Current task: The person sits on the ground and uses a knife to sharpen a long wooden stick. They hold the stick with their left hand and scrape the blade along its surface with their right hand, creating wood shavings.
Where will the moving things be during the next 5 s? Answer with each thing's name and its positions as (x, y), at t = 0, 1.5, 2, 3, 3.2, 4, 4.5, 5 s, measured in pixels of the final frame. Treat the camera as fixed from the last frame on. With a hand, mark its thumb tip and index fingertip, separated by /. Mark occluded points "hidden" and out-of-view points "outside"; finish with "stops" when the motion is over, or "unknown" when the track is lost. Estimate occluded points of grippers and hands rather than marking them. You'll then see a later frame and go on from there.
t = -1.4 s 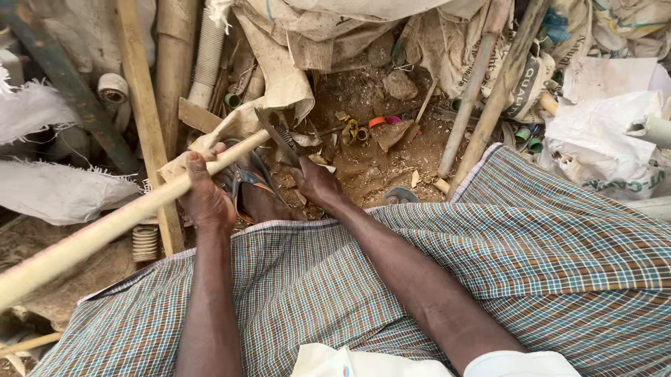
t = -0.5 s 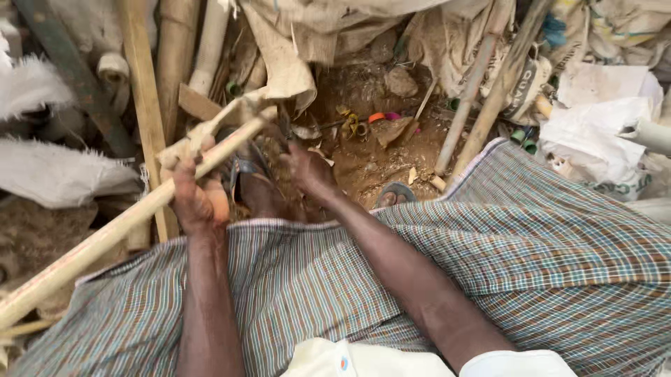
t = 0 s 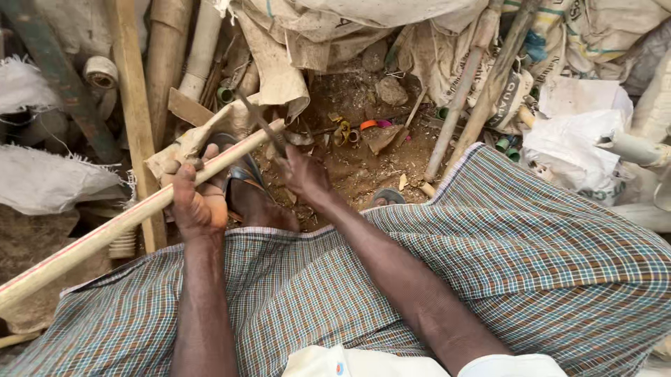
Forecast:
long cream stick with red stripe: (142, 209) (139, 207) (143, 202) (137, 203) (131, 209) (134, 212) (129, 197) (115, 201)
green-handled knife: (273, 136) (297, 128) (273, 137) (266, 145) (276, 137) (282, 145) (287, 146) (287, 160)
left hand: (194, 166)/(191, 160) (186, 160)/(198, 161) (191, 160)/(202, 162) (196, 161)/(184, 158) (176, 163)/(172, 161) (175, 161)/(181, 155) (163, 161)/(171, 156) (126, 166)/(130, 161)
right hand: (291, 160)/(294, 154) (294, 149)/(290, 132) (293, 154)/(294, 144) (283, 167)/(284, 141) (280, 160)/(284, 141) (279, 174)/(282, 157) (297, 170)/(301, 171) (285, 182)/(286, 171)

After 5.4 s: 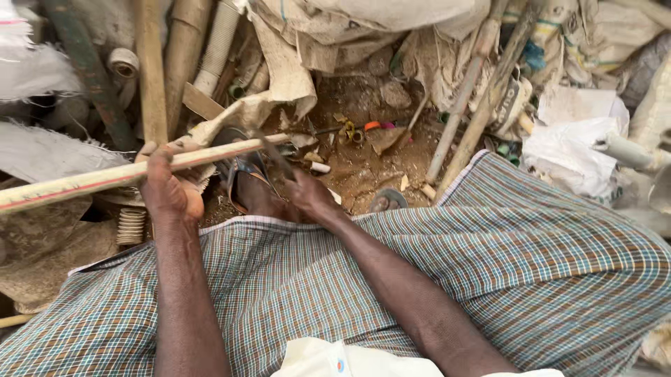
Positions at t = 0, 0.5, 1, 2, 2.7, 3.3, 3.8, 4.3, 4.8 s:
long cream stick with red stripe: (136, 173) (132, 181) (129, 175) (135, 173) (144, 156) (136, 171) (130, 167) (119, 151) (127, 173)
green-handled knife: (279, 160) (282, 167) (299, 158) (274, 158) (224, 148) (279, 150) (278, 155) stops
left hand: (172, 149)/(153, 142) (181, 158)/(164, 138) (189, 155)/(176, 134) (198, 148)/(192, 136) (82, 144)/(99, 158) (85, 149)/(109, 168) (83, 142)/(90, 155) (32, 161)/(37, 168) outside
right hand: (289, 185)/(292, 188) (289, 188)/(290, 188) (297, 180)/(301, 185) (278, 183)/(284, 176) (244, 173)/(247, 169) (276, 169)/(283, 162) (272, 171)/(274, 172) (273, 176)/(280, 168) (275, 176)/(281, 165)

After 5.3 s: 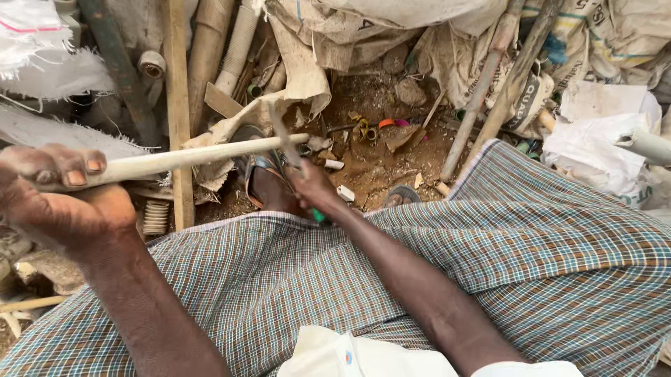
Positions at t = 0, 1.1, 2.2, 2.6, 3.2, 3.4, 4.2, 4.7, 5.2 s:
long cream stick with red stripe: (163, 162) (160, 157) (190, 152) (167, 150) (158, 153) (159, 149) (145, 151) (153, 145) (158, 147)
green-handled knife: (291, 154) (293, 160) (295, 164) (275, 154) (301, 157) (245, 156) (248, 149) (191, 146) (175, 152)
left hand: (0, 167)/(53, 194) (15, 172)/(57, 164) (37, 187)/(76, 176) (23, 175)/(64, 167) outside/(46, 167) outside/(47, 160) (4, 173)/(22, 146) (21, 173)/(26, 145) (34, 177)/(53, 154)
right hand: (281, 174)/(286, 172) (282, 176)/(289, 165) (279, 178)/(285, 168) (270, 174)/(273, 163) (288, 174)/(298, 165) (250, 180)/(257, 168) (247, 172)/(254, 165) (217, 185)/(225, 184) (211, 192)/(219, 188)

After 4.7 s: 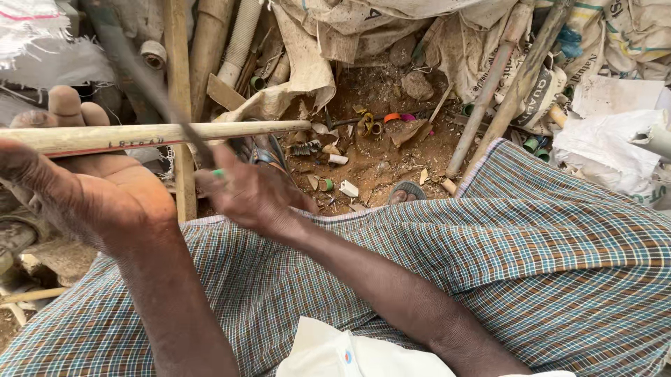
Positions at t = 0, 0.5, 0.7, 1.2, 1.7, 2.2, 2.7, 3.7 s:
long cream stick with red stripe: (150, 135) (155, 137) (156, 135) (150, 155) (149, 157) (152, 155) (154, 148) (150, 143)
green-handled knife: (191, 136) (174, 142) (284, 143) (252, 145) (190, 151) (169, 153) (208, 141) (262, 149)
left hand: (12, 164)/(18, 135) (26, 168)/(47, 145) outside/(38, 146) outside/(58, 183) outside/(66, 190) outside/(65, 177) outside/(71, 168) outside/(11, 156)
right hand: (217, 176)/(226, 175) (212, 183)/(220, 179) (274, 165)/(282, 161) (252, 174)/(257, 176) (219, 187)/(224, 183) (207, 189)/(213, 185) (226, 180)/(228, 175) (261, 179)/(265, 178)

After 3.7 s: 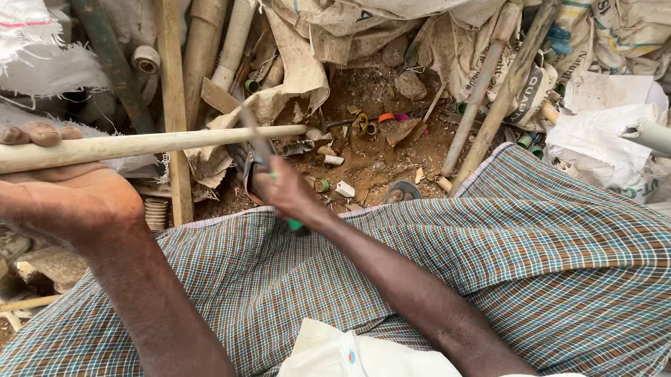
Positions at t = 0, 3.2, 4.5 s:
long cream stick with red stripe: (150, 143) (149, 148) (317, 84)
green-handled knife: (261, 150) (281, 140) (333, 125)
left hand: outside/(12, 157) outside (207, 133)/(241, 119)
right hand: (260, 179)/(264, 179) (285, 165)/(292, 152) (367, 69)/(343, 59)

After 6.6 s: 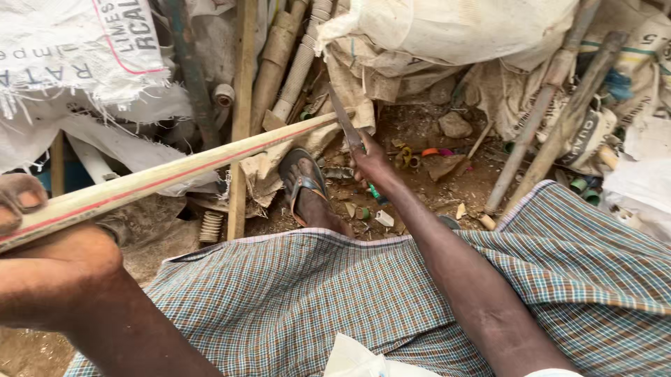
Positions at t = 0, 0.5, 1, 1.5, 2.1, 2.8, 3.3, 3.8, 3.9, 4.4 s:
long cream stick with red stripe: (168, 174) (160, 186) (167, 175) (164, 181) (160, 182) (170, 171) (178, 180) (170, 179) (166, 178) (163, 171)
green-handled knife: (353, 137) (238, 155) (150, 203) (188, 202) (186, 207) (286, 146) (219, 186) (175, 220) (184, 212) (170, 207)
left hand: outside/(23, 229) outside outside/(7, 240) outside/(15, 248) outside/(5, 252) outside/(12, 251) outside/(7, 250) outside/(6, 252) outside outside
right hand: (353, 147)/(358, 124) (268, 186)/(252, 154) (219, 225)/(196, 204) (240, 231)/(222, 202) (223, 240)/(209, 206) (312, 184)/(308, 163) (258, 212)/(248, 184) (230, 243)/(211, 218) (228, 234)/(215, 203) (231, 239)/(219, 205)

